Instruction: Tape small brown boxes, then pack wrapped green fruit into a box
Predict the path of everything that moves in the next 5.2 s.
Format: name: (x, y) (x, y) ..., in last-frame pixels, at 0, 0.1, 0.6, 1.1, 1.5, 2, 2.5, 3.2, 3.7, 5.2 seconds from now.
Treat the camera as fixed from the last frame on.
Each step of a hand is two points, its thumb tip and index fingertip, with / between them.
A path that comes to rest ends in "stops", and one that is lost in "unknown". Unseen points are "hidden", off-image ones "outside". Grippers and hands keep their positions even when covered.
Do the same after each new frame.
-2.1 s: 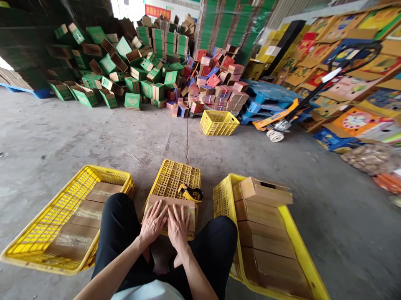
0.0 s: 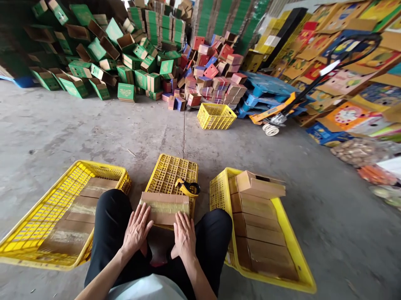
left hand: (150, 221)/(150, 207) (150, 220)/(150, 206) (159, 218)/(158, 206) (160, 214)/(161, 204) (151, 209)/(152, 198) (153, 215)/(151, 202) (151, 220)/(153, 207) (160, 219)/(161, 207) (172, 219)/(170, 204) (160, 223)/(163, 211)
right hand: (175, 224)/(174, 212) (176, 225)/(175, 212) (169, 221)/(169, 210) (166, 214)/(162, 203) (177, 212)/(175, 202) (178, 218)/(181, 206) (168, 222)/(167, 211) (180, 213)/(184, 202) (179, 218)/(183, 205) (171, 221)/(165, 211)

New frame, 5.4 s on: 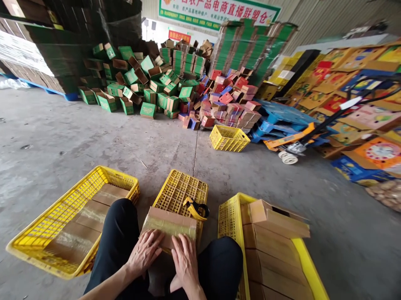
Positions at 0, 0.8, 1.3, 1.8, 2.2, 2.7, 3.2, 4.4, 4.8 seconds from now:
small brown taped cardboard box: (170, 228) (175, 228) (173, 228) (175, 227) (175, 227) (173, 228) (176, 230) (169, 237) (170, 236)
left hand: (161, 248)/(166, 232) (162, 237)/(162, 221) (169, 246)/(173, 232) (169, 237)/(169, 221) (169, 230)/(170, 218) (168, 234)/(167, 215) (168, 232)/(165, 211) (160, 257)/(159, 236) (152, 250)/(156, 233)
right hand: (175, 248)/(171, 235) (186, 243)/(190, 231) (176, 247)/(175, 234) (176, 239)/(173, 226) (170, 234)/(169, 219) (185, 233)/(187, 221) (185, 242)/(198, 229) (169, 261)/(178, 244) (180, 254)/(181, 239)

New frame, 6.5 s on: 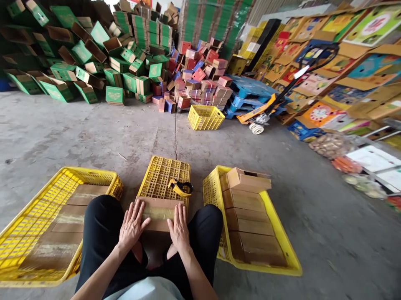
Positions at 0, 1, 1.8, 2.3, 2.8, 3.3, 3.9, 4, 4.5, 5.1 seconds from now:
small brown taped cardboard box: (159, 214) (160, 215) (156, 219) (176, 214) (177, 214) (176, 212) (175, 213) (175, 212) stops
left hand: (149, 217)/(144, 202) (146, 214)/(142, 201) (155, 229)/(149, 207) (184, 231)/(187, 209) (172, 231)/(174, 214) (172, 230)/(175, 215) (177, 232)/(177, 211) (178, 231)/(177, 209) stops
right hand: (170, 219)/(177, 205) (184, 218)/(183, 206) unknown

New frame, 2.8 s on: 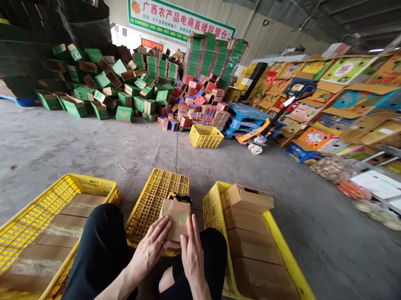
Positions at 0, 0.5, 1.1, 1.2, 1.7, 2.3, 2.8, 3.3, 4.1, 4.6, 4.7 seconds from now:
left hand: (168, 242)/(171, 221) (169, 240)/(172, 223) (174, 242)/(175, 219) (174, 241)/(175, 217) (176, 242)/(175, 215) (177, 240)/(175, 212) (176, 242)/(175, 215) (172, 235)/(171, 213) (175, 236)/(171, 213) (185, 233)/(186, 217) (185, 236)/(185, 215)
right hand: (182, 236)/(188, 218) (179, 239)/(179, 222) (178, 231)/(171, 218) (178, 229)/(171, 216) (181, 210)/(178, 206) (178, 199)/(174, 200) (174, 215)/(172, 203) (178, 228)/(182, 212) (180, 228)/(188, 214) (186, 227)/(185, 212) (186, 226)/(185, 212)

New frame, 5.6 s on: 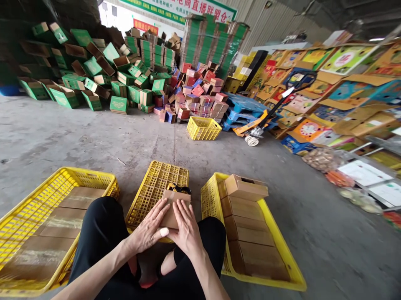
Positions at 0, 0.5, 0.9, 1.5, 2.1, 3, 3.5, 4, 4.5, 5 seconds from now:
left hand: (168, 232)/(169, 204) (172, 235)/(167, 204) (173, 234)/(168, 204) (183, 239)/(185, 216) (186, 243)/(187, 216) (189, 237)/(187, 204) (173, 235)/(180, 212) (174, 238)/(171, 208) (173, 226)/(175, 205) (178, 216)/(179, 199)
right hand: (165, 227)/(172, 203) (172, 230)/(171, 211) (181, 234)/(183, 218) (185, 229)/(187, 218) (192, 212)/(187, 204) (193, 211)/(189, 204) (181, 228)/(188, 211) (181, 229)/(187, 213) (176, 220)/(177, 205) (171, 220)/(179, 203)

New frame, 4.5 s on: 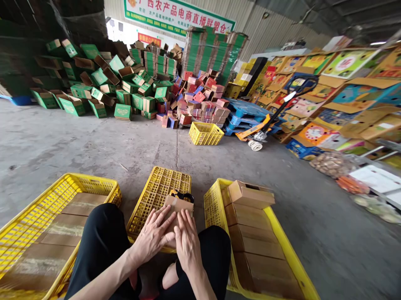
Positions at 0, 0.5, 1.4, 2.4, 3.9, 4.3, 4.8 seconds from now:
small brown taped cardboard box: (177, 219) (177, 219) (177, 222) (163, 217) (169, 222) (165, 221) (166, 221)
left hand: (174, 236)/(177, 213) (179, 225)/(180, 207) (175, 224)/(177, 208) (179, 227)/(176, 207) (151, 224)/(149, 210) (153, 228)/(146, 211) (162, 236)/(166, 221)
right hand: (178, 230)/(178, 213) (172, 229)/(180, 212) (183, 221)/(187, 208) (184, 223)/(186, 211) (185, 225)/(191, 215) (167, 234)/(185, 216) (167, 243)/(170, 221)

